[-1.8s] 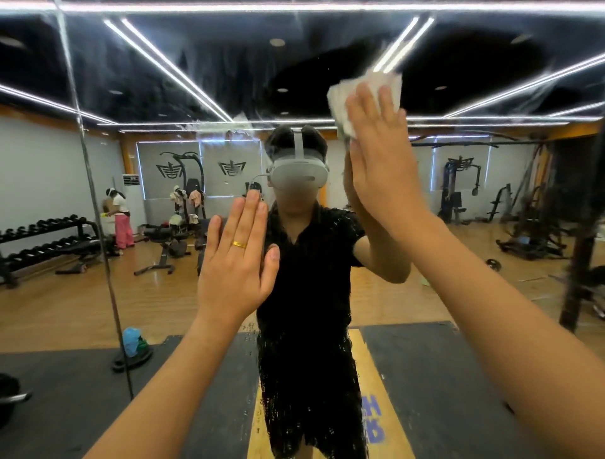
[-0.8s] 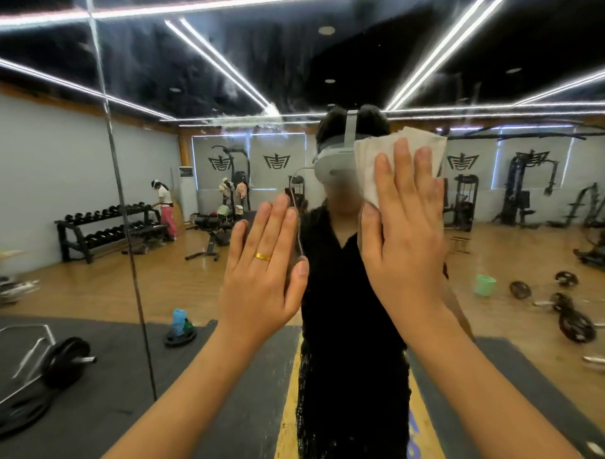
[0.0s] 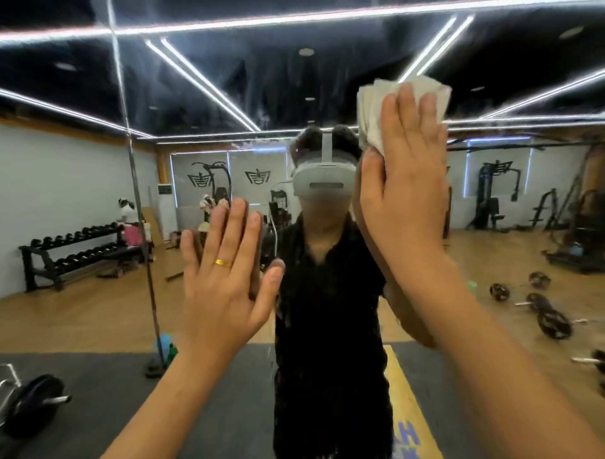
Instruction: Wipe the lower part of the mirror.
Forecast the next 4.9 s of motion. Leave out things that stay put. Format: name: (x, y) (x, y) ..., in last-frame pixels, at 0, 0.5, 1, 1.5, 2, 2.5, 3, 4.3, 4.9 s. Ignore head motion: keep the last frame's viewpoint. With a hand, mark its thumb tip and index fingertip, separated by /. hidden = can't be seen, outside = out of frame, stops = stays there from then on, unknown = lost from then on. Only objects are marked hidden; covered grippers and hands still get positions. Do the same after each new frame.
folded white paper towels: (403, 115) (331, 86) (303, 90) (300, 114) (440, 161) (440, 173) (256, 110) (309, 101) (298, 83)
left hand: (272, 259)/(247, 210) (268, 256)/(245, 208) (266, 255)/(242, 207) (268, 256)/(244, 208) (267, 257)/(244, 209) (268, 256)/(245, 207) (266, 256)/(243, 208) (350, 148)/(333, 93) (310, 128)/(303, 73)
right hand: (379, 146)/(403, 92) (333, 132)/(335, 72) (309, 144)/(292, 85) (314, 169)/(293, 116) (418, 189)/(442, 139) (416, 201)/(443, 149) (262, 160)/(242, 104) (347, 232)/(368, 181) (349, 235)/(369, 183)

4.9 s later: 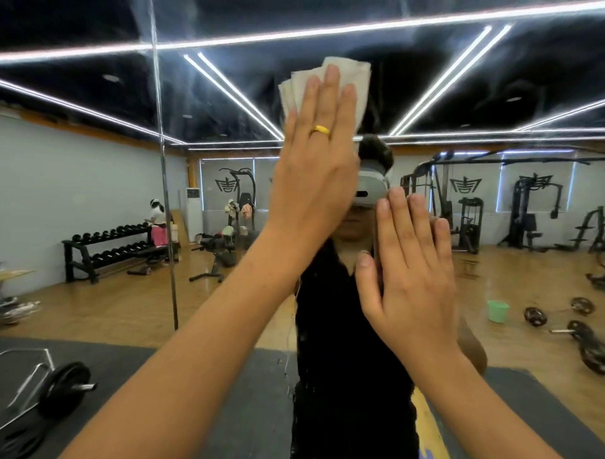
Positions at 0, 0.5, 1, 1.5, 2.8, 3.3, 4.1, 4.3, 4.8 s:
folded white paper towels: (326, 97) (316, 87) (287, 107) (314, 190) (189, 78) (356, 88) (210, 135) (203, 221) (204, 245)
left hand: (337, 141)/(332, 88) (340, 125)/(335, 75) (304, 150)/(307, 91) (303, 234)/(330, 190) (212, 101)/(196, 50) (359, 139)/(387, 78) (230, 167)/(216, 114) (230, 246)/(214, 200) (232, 271)/(215, 230)

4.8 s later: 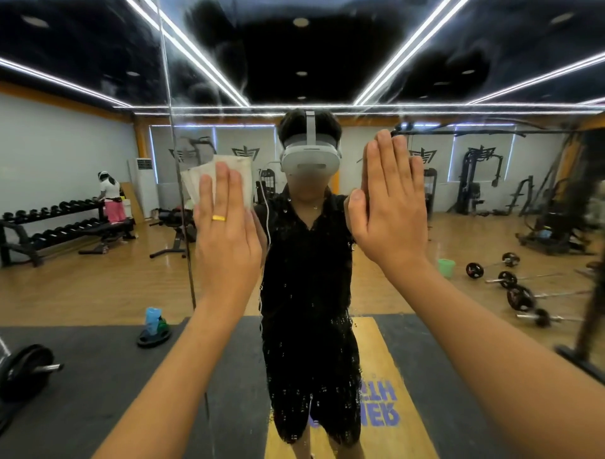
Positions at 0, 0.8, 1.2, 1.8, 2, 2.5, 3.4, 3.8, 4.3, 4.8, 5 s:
folded white paper towels: (218, 185) (243, 140) (269, 218) (284, 129) (307, 158) (280, 110) (391, 66) (383, 126) (368, 191) (400, 170) (403, 167)
left hand: (245, 208)/(227, 172) (266, 167)/(252, 123) (287, 242)/(282, 205) (307, 157)/(293, 112) (328, 189)/(319, 147) (300, 134)/(278, 88) (388, 109)/(406, 44) (380, 159)/(398, 105) (371, 223)/(384, 180) (398, 200)/(405, 157) (377, 196)/(380, 154)
right hand: (362, 187)/(383, 139) (361, 189)/(380, 143) (365, 190)/(383, 140) (426, 236)/(442, 191) (425, 235)/(442, 192) (425, 235)/(442, 191) (428, 235)/(445, 192) (429, 237)/(444, 195) (428, 235)/(443, 193) (443, 232)/(451, 187) (420, 219)/(410, 174)

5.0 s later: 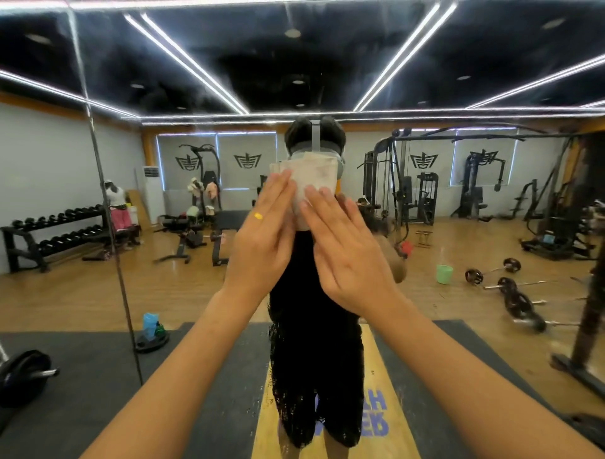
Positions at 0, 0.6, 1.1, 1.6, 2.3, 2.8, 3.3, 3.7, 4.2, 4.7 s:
folded white paper towels: (304, 188) (310, 108) (335, 112) (299, 131) (384, 134) (368, 197) (311, 121) (425, 204) (393, 201) (274, 123)
left hand: (286, 215)/(283, 177) (260, 258)/(254, 223) (260, 260)/(254, 225) (260, 259)/(254, 222) (260, 261)/(253, 224) (297, 261)/(291, 220) (320, 258)/(308, 219) stops
right hand: (320, 237)/(309, 196) (298, 140)/(315, 92) (323, 141)/(342, 98) (296, 161)/(301, 119) (365, 158)/(393, 126) (367, 221)/(368, 185) (317, 158)/(310, 113) (408, 229)/(420, 196) (383, 228)/(392, 192) (292, 160)/(267, 125)

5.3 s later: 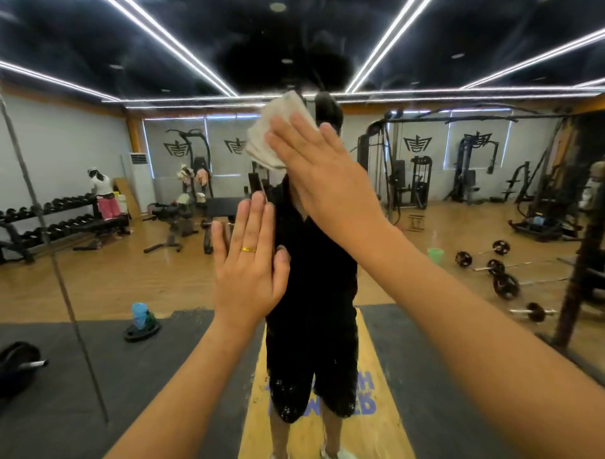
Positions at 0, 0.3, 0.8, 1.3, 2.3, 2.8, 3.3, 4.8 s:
folded white paper towels: (280, 131) (334, 176) (392, 123) (422, 97) (339, 126) (416, 100) (447, 114) (480, 123)
left hand: (275, 244)/(261, 203) (277, 248)/(263, 205) (278, 245)/(264, 203) (276, 247)/(263, 204) (300, 242)/(283, 200) (301, 243)/(280, 199) (303, 244)/(284, 201) (304, 247)/(285, 202)
right hand: (300, 168)/(276, 125) (342, 212)/(330, 169) (375, 157)/(385, 110) (413, 137)/(419, 83) (351, 169)/(339, 121) (418, 139)/(419, 89) (436, 147)/(459, 96) (470, 155)/(492, 106)

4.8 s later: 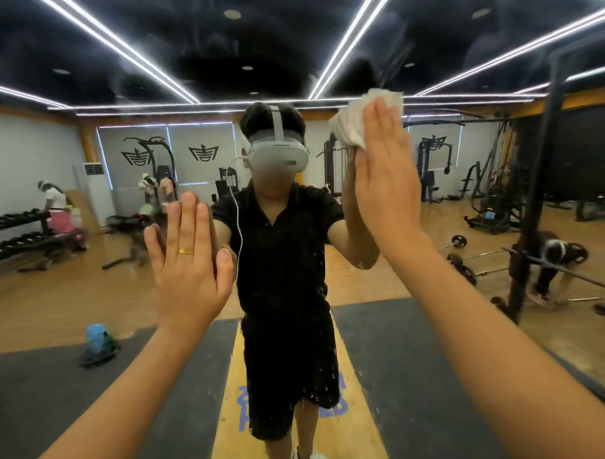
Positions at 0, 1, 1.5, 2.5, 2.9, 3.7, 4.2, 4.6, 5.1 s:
folded white paper towels: (371, 118) (395, 194) (348, 61) (316, 131) (287, 65) (409, 185) (438, 129) (396, 66) (446, 109)
left hand: (217, 246)/(193, 201) (318, 271)/(307, 230) (322, 269)/(311, 229) (322, 269)/(309, 229) (324, 271)/(311, 231) (365, 261)/(353, 218) (371, 253)/(356, 213) stops
right hand: (366, 149)/(379, 103) (396, 220)/(400, 180) (343, 101)/(353, 45) (329, 169)/(315, 123) (290, 112)/(290, 52) (415, 215)/(416, 172) (432, 163)/(443, 114) (393, 109)/(396, 48) (439, 144)/(454, 93)

